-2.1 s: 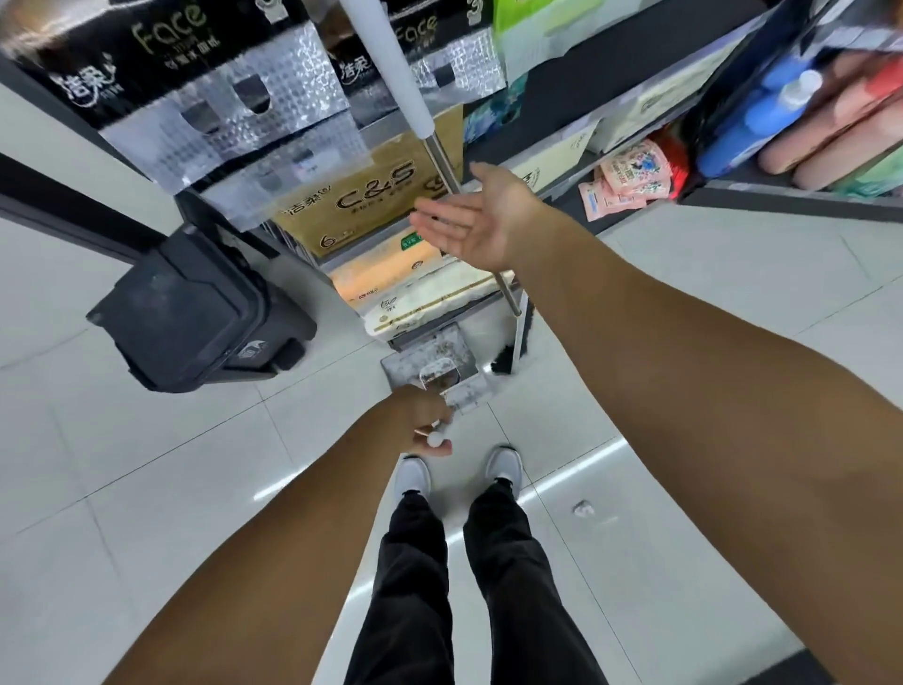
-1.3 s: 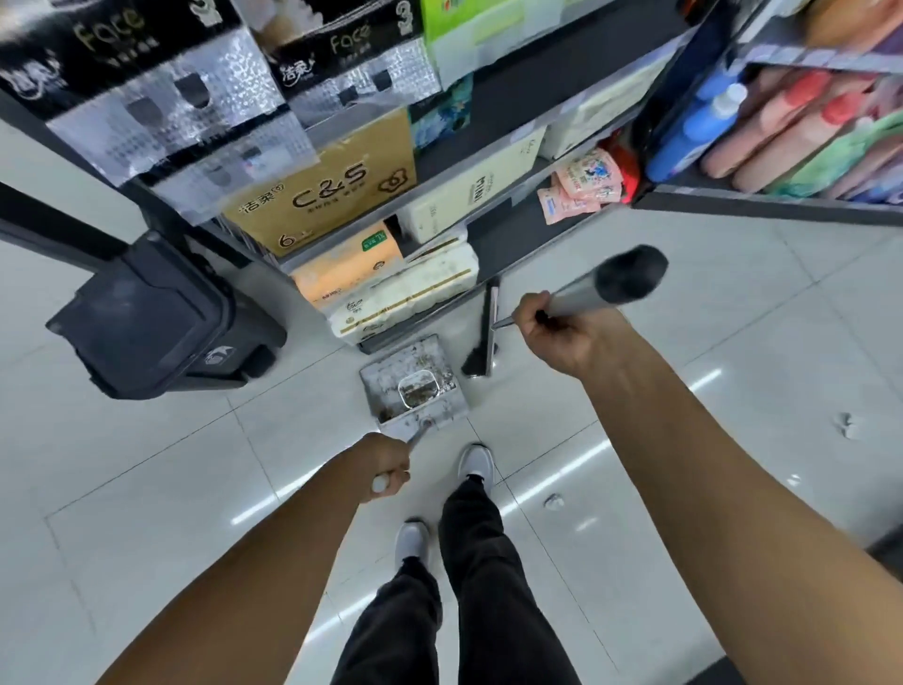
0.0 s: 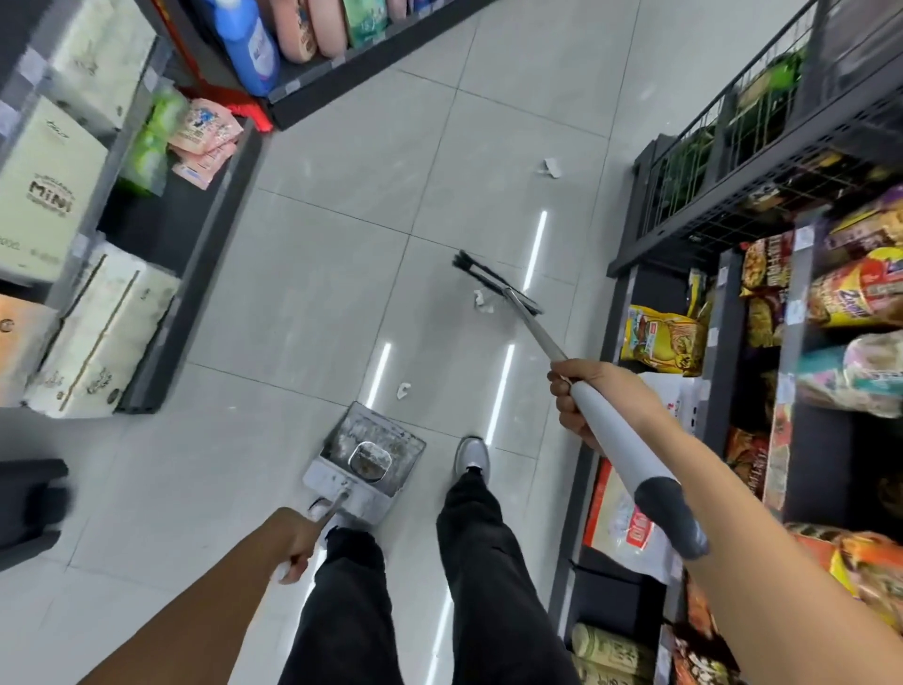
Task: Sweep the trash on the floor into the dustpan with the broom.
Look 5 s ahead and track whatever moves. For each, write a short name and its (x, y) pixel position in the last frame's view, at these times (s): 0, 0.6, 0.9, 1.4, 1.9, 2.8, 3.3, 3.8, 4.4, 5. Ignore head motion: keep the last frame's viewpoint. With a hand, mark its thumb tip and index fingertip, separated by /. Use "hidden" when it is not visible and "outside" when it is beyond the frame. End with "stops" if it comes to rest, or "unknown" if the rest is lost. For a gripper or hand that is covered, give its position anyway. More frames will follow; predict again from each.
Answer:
long-handled broom with black bristles: (555, 353) (581, 179) (563, 216) (523, 361) (537, 337) (492, 421) (484, 462) (459, 625) outside outside
gray long-handled dustpan: (364, 463) (403, 423) (410, 409) (378, 457) (392, 446) hidden hidden (360, 522) (361, 559) outside
crumpled white paper scrap: (549, 168) (549, 168) (549, 168) (491, 288) (503, 277) (445, 372) (389, 446) hidden hidden hidden
left hand: (307, 545)/(309, 550) (349, 482)/(353, 476) (386, 442)/(405, 471) (372, 489)/(362, 497) (376, 483)/(373, 515) unknown
right hand: (545, 371)/(554, 377) (579, 199)/(579, 203) (571, 256)/(570, 260) (554, 438)/(543, 440) (549, 405)/(541, 416) (515, 499)/(515, 471) (529, 574)/(526, 522) outside outside outside

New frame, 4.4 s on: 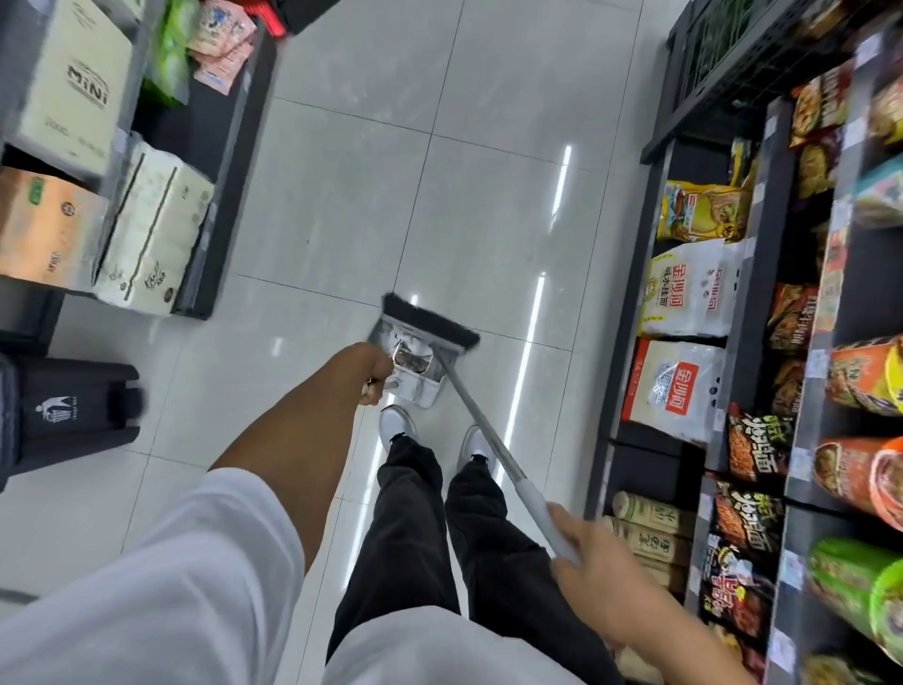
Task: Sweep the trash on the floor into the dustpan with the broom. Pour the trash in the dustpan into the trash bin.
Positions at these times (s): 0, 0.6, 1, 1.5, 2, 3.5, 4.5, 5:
long-handled broom with black bristles: (491, 435) (359, 349) (121, 448) outside outside outside outside outside
gray long-handled dustpan: (412, 363) (268, 432) (56, 603) outside outside outside outside outside
left hand: (372, 384)/(383, 397) (237, 542)/(243, 548) outside outside outside outside outside outside
right hand: (558, 554)/(539, 494) (413, 412)/(410, 429) (121, 448)/(149, 444) outside outside outside outside outside

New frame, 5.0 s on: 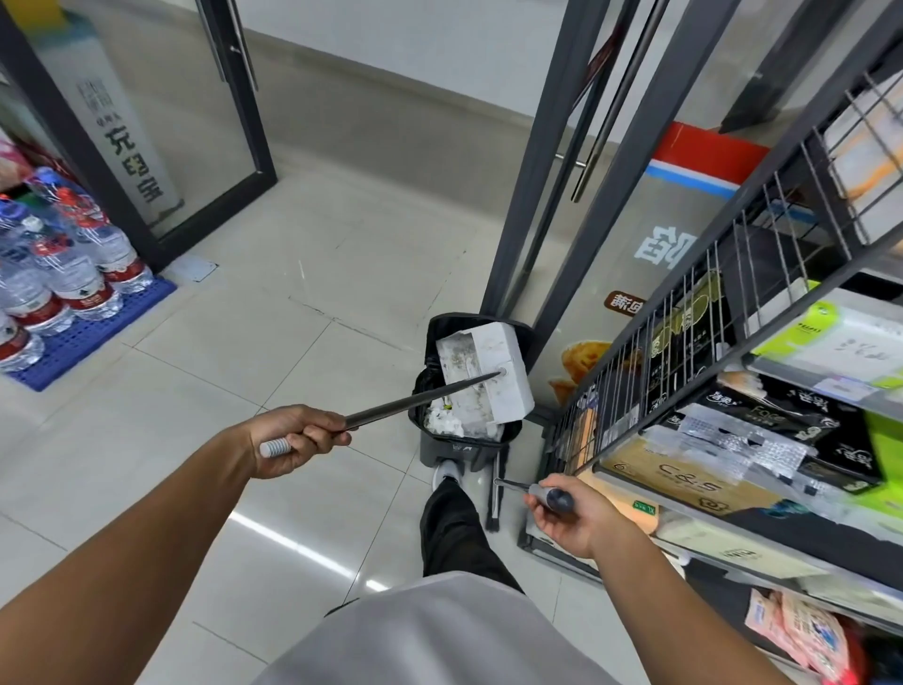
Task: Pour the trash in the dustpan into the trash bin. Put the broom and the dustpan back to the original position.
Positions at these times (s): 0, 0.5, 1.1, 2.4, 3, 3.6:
long-handled broom with black bristles: (522, 487) (535, 520) outside outside (802, 577) (777, 570)
gray long-handled dustpan: (483, 376) (507, 448) (471, 681) (632, 653) (674, 610) (660, 613)
left hand: (338, 427)/(344, 425) (272, 488)/(304, 486) outside (608, 684)/outside (670, 653)/(679, 645) (684, 680)/(678, 682)
right hand: (535, 489)/(535, 494) (556, 515)/(562, 510) outside outside (805, 487)/(797, 487) (779, 486)/(747, 487)

